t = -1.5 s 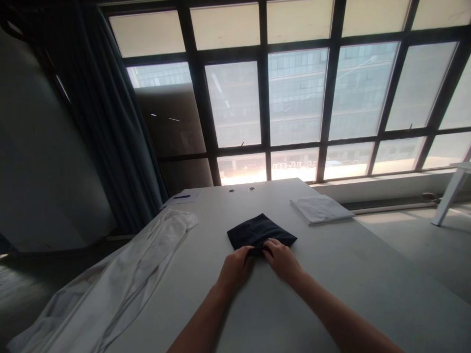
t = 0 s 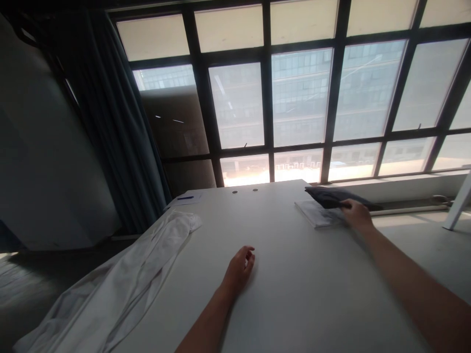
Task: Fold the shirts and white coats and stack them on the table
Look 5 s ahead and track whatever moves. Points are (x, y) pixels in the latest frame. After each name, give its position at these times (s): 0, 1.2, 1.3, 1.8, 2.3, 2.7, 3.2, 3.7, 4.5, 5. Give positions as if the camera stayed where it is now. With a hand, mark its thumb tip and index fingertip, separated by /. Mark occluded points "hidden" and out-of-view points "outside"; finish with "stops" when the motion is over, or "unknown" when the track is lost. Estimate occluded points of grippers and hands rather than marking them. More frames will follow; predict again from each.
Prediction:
folded dark navy shirt: (335, 198) (369, 225) (385, 242) (330, 193) (328, 208) stops
white long-sleeved shirt: (125, 281) (125, 281) (125, 281) (125, 281) (125, 281) (125, 281) (125, 281) (128, 282) (205, 291) (236, 283)
left hand: (253, 255)/(255, 252) (255, 258)/(257, 255) (255, 258)/(257, 255) (254, 258)/(256, 255) (254, 259)/(256, 256) (255, 262)/(259, 258) (220, 248)/(221, 243) (162, 255)/(154, 252) (297, 316)/(307, 314) (250, 289)/(252, 267)
right hand: (342, 208)/(341, 205) (366, 199)/(365, 194) (362, 199)/(361, 195) (341, 197)/(339, 194) (333, 226)/(335, 220) (286, 266)/(288, 251) (275, 271)/(272, 260) (275, 271)/(271, 259) (279, 252)/(272, 258) (282, 260)/(282, 258)

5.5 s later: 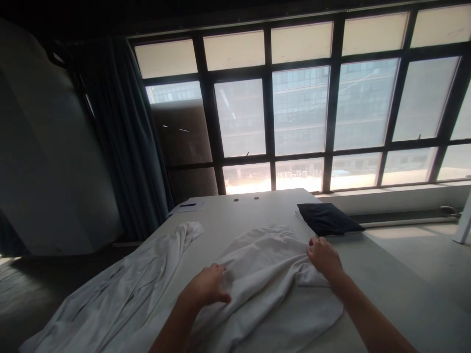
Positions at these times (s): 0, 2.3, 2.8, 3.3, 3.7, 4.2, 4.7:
white long-sleeved shirt: (261, 279) (268, 280) (272, 257) (278, 260) (276, 259) (275, 266) (254, 286)
left hand: (227, 301)/(228, 274) (212, 288)/(230, 271) (222, 290)/(236, 279) (222, 287)/(237, 279) (230, 280)/(235, 271) (237, 248)/(235, 252) (211, 233)/(208, 233)
right hand: (309, 247)/(309, 246) (286, 344)/outside (300, 267)/(298, 262) outside (288, 257)/(283, 255) (292, 301)/(283, 281) unknown

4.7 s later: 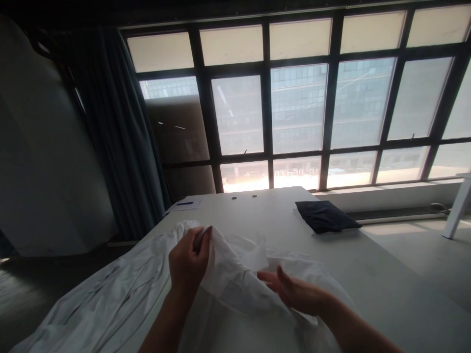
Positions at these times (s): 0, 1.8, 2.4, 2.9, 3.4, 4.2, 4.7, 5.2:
white long-sleeved shirt: (254, 284) (266, 273) (258, 298) (262, 289) (261, 285) (249, 271) (252, 264) (251, 256)
left hand: (210, 232)/(207, 231) (232, 282)/(233, 274) (220, 265)/(225, 259) (216, 263)/(222, 256) unknown

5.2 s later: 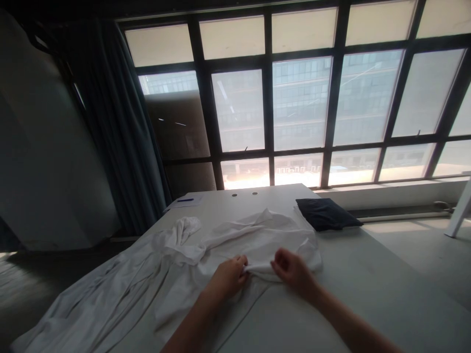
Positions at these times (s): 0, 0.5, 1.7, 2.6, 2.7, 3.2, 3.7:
white long-sleeved shirt: (250, 253) (253, 250) (257, 254) (259, 252) (259, 254) (262, 258) (269, 266)
left hand: (244, 276)/(247, 268) (261, 303)/(263, 265) (240, 249)/(239, 257) (257, 274)/(254, 276) (255, 264)/(252, 275) (252, 264)/(250, 272) (251, 310)/(250, 280)
right hand: (276, 263)/(279, 263) (286, 261)/(282, 250) (310, 280)/(305, 277) (302, 243)/(300, 241) (306, 241)/(306, 240) (305, 245)/(308, 259) (309, 244)/(321, 254)

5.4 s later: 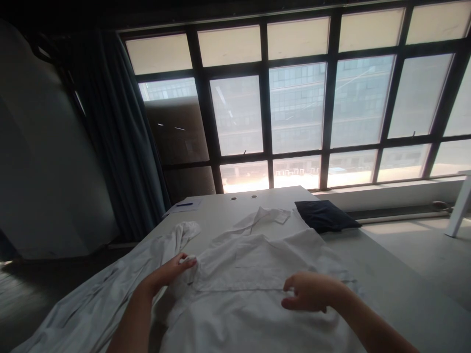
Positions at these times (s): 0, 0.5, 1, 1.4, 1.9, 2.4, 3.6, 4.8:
white long-sleeved shirt: (258, 284) (258, 285) (259, 286) (262, 290) (269, 291) (275, 289) stops
left hand: (195, 256)/(192, 260) (190, 270)/(188, 256) (194, 259)/(188, 269) (193, 267)/(185, 273) (192, 265)/(191, 268) (194, 274)/(191, 270) (187, 286)/(183, 280) (186, 264)/(186, 261)
right hand: (286, 302)/(285, 293) (282, 269)/(284, 253) (283, 271)/(285, 254) (294, 275)/(294, 259) (196, 298)/(197, 285) (192, 303)/(189, 299) (183, 316)/(184, 314) (189, 311)/(192, 300)

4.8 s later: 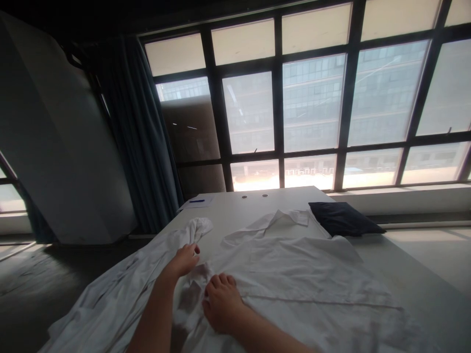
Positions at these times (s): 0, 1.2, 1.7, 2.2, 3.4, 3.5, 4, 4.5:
white long-sleeved shirt: (288, 293) (275, 292) (281, 302) (281, 296) (292, 300) (292, 301) (288, 300) (292, 302)
left hand: (200, 259)/(200, 256) (236, 280)/(234, 261) (241, 275)/(238, 272) (258, 274)/(252, 257) (255, 272)/(246, 256) (255, 272)/(246, 255) (255, 270)/(246, 253) (250, 269)/(246, 254)
right hand: (204, 305)/(206, 295) (303, 284)/(300, 263) (307, 283)/(304, 274) (294, 275)/(292, 258) (331, 266)/(332, 252) (331, 266)/(332, 252) (321, 260)/(322, 248) (267, 296)/(269, 269)

